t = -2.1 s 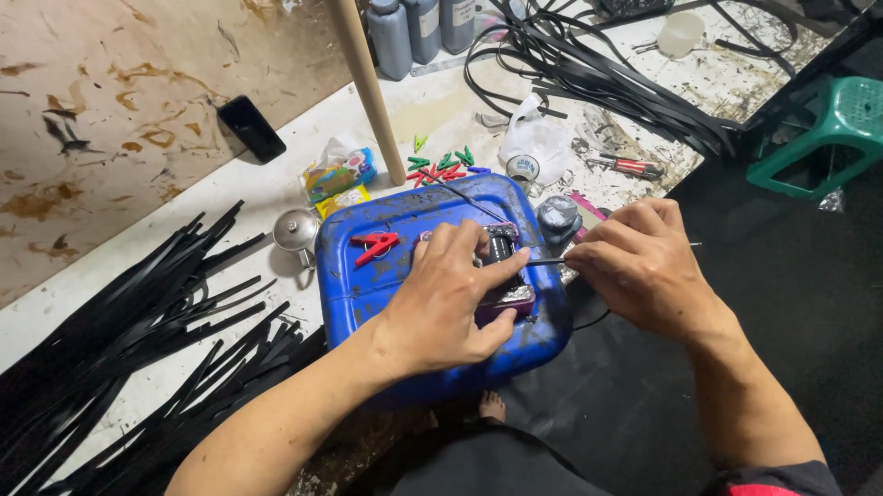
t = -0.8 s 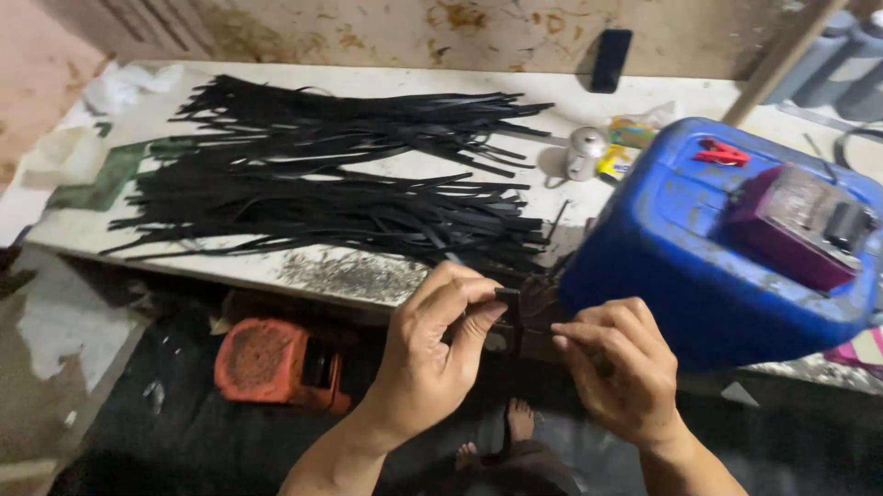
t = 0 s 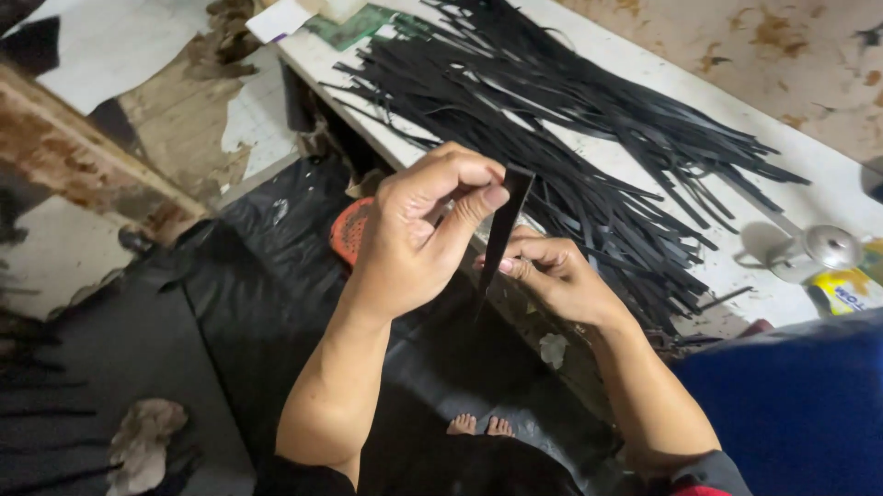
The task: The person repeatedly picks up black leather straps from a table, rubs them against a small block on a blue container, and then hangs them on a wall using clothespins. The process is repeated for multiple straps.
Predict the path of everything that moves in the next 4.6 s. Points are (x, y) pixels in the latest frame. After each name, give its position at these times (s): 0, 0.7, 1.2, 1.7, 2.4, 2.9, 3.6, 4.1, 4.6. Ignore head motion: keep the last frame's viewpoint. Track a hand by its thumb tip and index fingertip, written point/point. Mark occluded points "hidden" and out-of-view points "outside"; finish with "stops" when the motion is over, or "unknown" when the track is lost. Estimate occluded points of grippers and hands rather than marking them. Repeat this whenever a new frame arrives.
black leather strap: (495, 248) (463, 256) (478, 222) (439, 216) (366, 234) (370, 74) outside outside outside
left hand: (502, 190)/(500, 194) (438, 175)/(429, 193) (447, 166)/(451, 187) (389, 172)/(385, 184) (224, 151)/(217, 171) (140, 110)/(137, 115) (207, 4)/(204, 5) outside outside
right hand: (501, 264)/(477, 260) (468, 285)/(454, 292) (466, 299)/(551, 264) (463, 281)/(488, 279) (463, 286)/(471, 285) (418, 163)/(424, 168) outside outside unknown

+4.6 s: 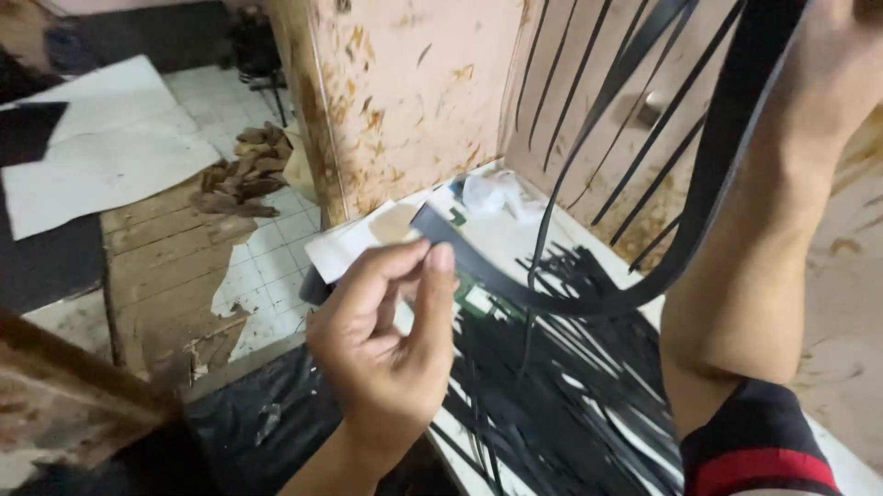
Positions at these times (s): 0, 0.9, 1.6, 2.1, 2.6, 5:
black leather strap: (752, 55) hidden outside outside outside outside

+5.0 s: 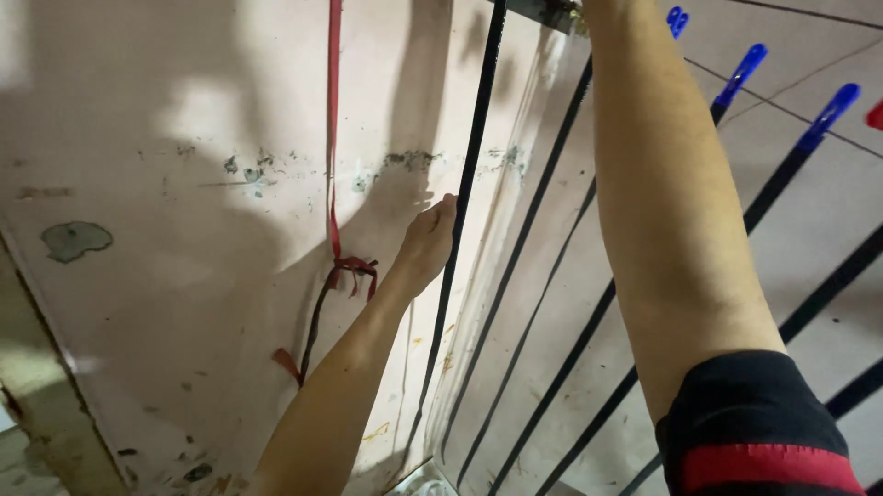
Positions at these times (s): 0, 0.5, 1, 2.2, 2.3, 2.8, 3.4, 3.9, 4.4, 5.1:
black leather strap: (459, 214) (448, 211) (427, 223) hidden hidden hidden hidden hidden hidden hidden
left hand: (444, 200)/(457, 209) (436, 215)/(444, 214) (437, 261)/(413, 226) outside outside unknown

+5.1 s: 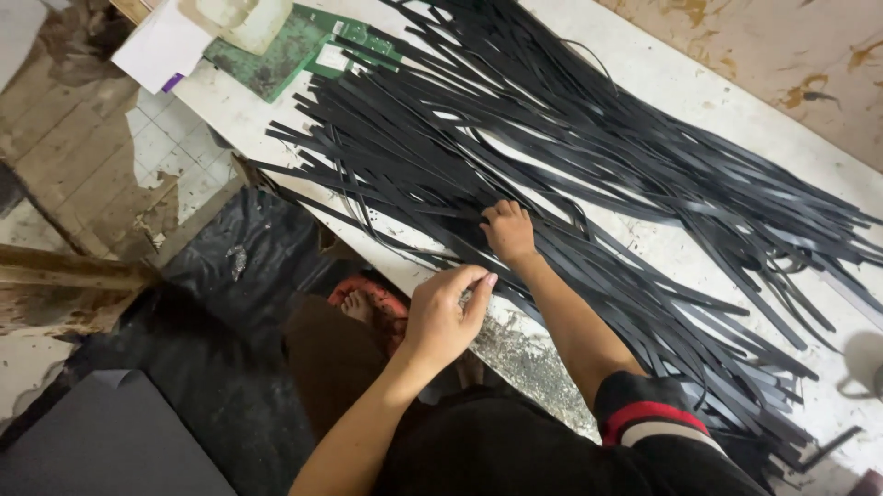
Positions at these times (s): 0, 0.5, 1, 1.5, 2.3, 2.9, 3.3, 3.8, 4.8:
black leather strap: (476, 215) (533, 271) (603, 343) (711, 450) outside outside outside outside outside
left hand: (495, 280)/(490, 280) (526, 290)/(524, 278) (559, 330)/(563, 324) (681, 427)/(683, 424) outside outside outside outside outside
right hand: (484, 228)/(487, 216) (536, 281)/(533, 265) (638, 372)/(630, 355) (751, 488)/(753, 470) outside outside outside outside outside

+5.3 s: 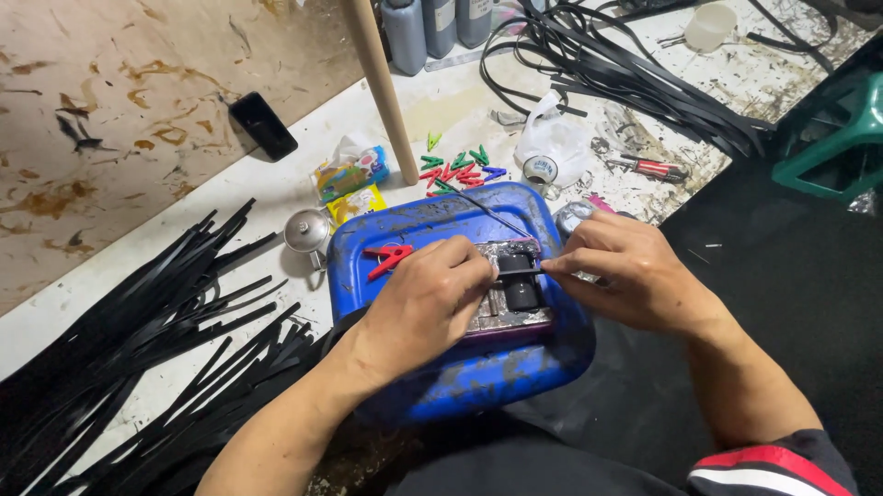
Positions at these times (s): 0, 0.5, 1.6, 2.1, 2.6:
left hand: (484, 282)/(483, 288) (495, 284)/(496, 290) (496, 286)/(494, 295) (502, 285)/(495, 296) (501, 288)/(501, 295)
right hand: (550, 271)/(552, 274) (545, 267)/(539, 276) (570, 264)/(568, 271) (560, 272)/(558, 276) (546, 276)/(544, 281)

